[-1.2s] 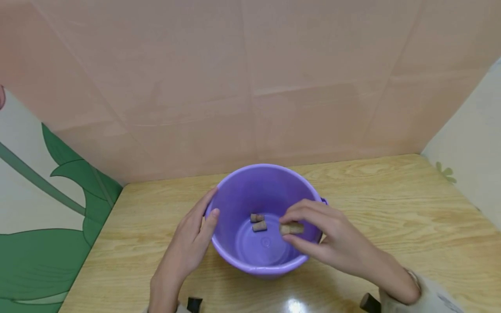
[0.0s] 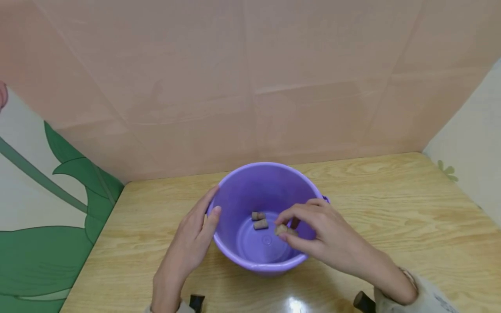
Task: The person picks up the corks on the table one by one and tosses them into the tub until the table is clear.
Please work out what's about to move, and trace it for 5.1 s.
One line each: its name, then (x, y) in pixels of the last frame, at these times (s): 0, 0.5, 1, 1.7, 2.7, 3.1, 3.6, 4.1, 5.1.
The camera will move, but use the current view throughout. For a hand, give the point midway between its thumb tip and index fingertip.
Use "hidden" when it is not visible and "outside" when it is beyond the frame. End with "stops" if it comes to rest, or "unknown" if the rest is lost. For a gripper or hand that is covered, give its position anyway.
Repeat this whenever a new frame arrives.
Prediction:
tan cork stopper: (283, 231) (281, 233) (281, 233) (259, 247) stops
right hand: (286, 233) (289, 233) (290, 232) (294, 234) (347, 247) (362, 264) (367, 285) (375, 307) outside

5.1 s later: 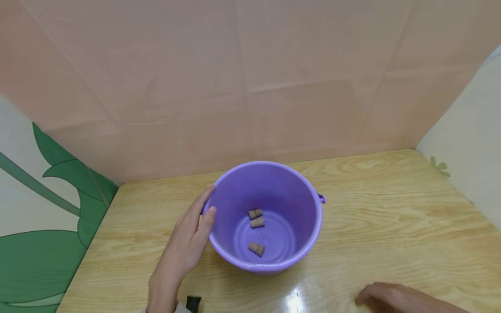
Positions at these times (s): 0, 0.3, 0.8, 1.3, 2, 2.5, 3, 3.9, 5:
tan cork stopper: hidden hidden hidden (368, 305) (359, 285) (356, 268) (343, 253) (314, 241) (285, 230)
right hand: outside outside outside outside (363, 290) (357, 271) (349, 258) (321, 245) (288, 234)

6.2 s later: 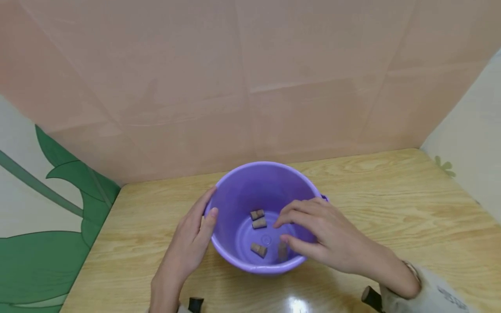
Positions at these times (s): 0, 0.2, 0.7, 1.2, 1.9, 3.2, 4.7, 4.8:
tan cork stopper: (283, 250) (272, 259) hidden hidden hidden hidden hidden hidden
right hand: (287, 234) (288, 234) (299, 239) (340, 228) (356, 253) outside outside outside

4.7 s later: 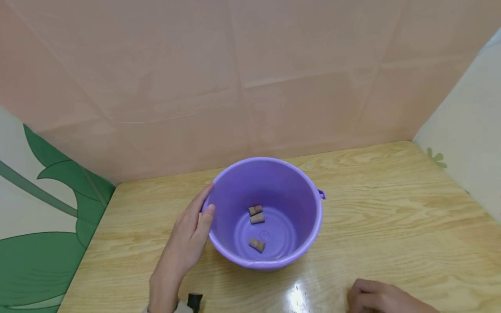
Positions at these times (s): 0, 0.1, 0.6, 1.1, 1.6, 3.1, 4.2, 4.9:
tan cork stopper: hidden (365, 303) (363, 291) (360, 290) (359, 283) (325, 228) (293, 224) (282, 226)
right hand: outside outside (361, 306) (360, 304) (360, 290) (342, 240) (303, 235) (289, 234)

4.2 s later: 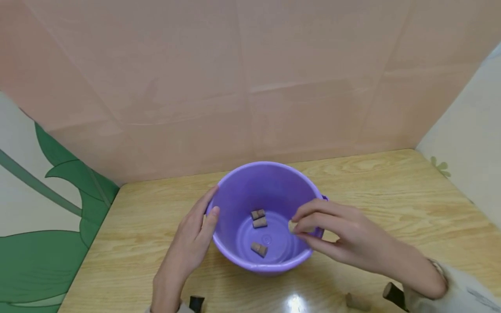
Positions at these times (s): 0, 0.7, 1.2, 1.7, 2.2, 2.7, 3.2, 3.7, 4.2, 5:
tan cork stopper: (297, 227) (286, 229) (286, 229) (288, 231) (279, 229) (269, 228) stops
right hand: (307, 238) (293, 237) (292, 238) (293, 239) (292, 238) (297, 240) (317, 249) (329, 254) (342, 262) (352, 283)

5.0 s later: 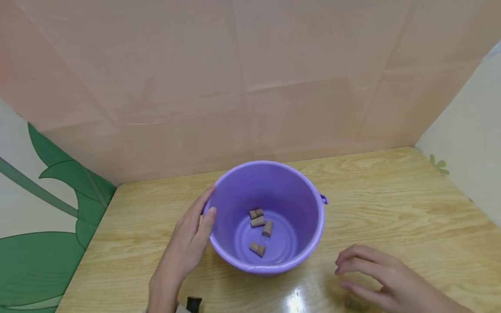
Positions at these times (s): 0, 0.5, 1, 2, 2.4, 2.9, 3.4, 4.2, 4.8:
tan cork stopper: (355, 303) (355, 303) (355, 303) (355, 303) (351, 283) (345, 242) (334, 228) (306, 223) (290, 216)
right hand: (350, 283) (348, 292) (345, 299) (354, 305) (350, 289) (350, 248) (342, 233) (313, 225) (295, 221)

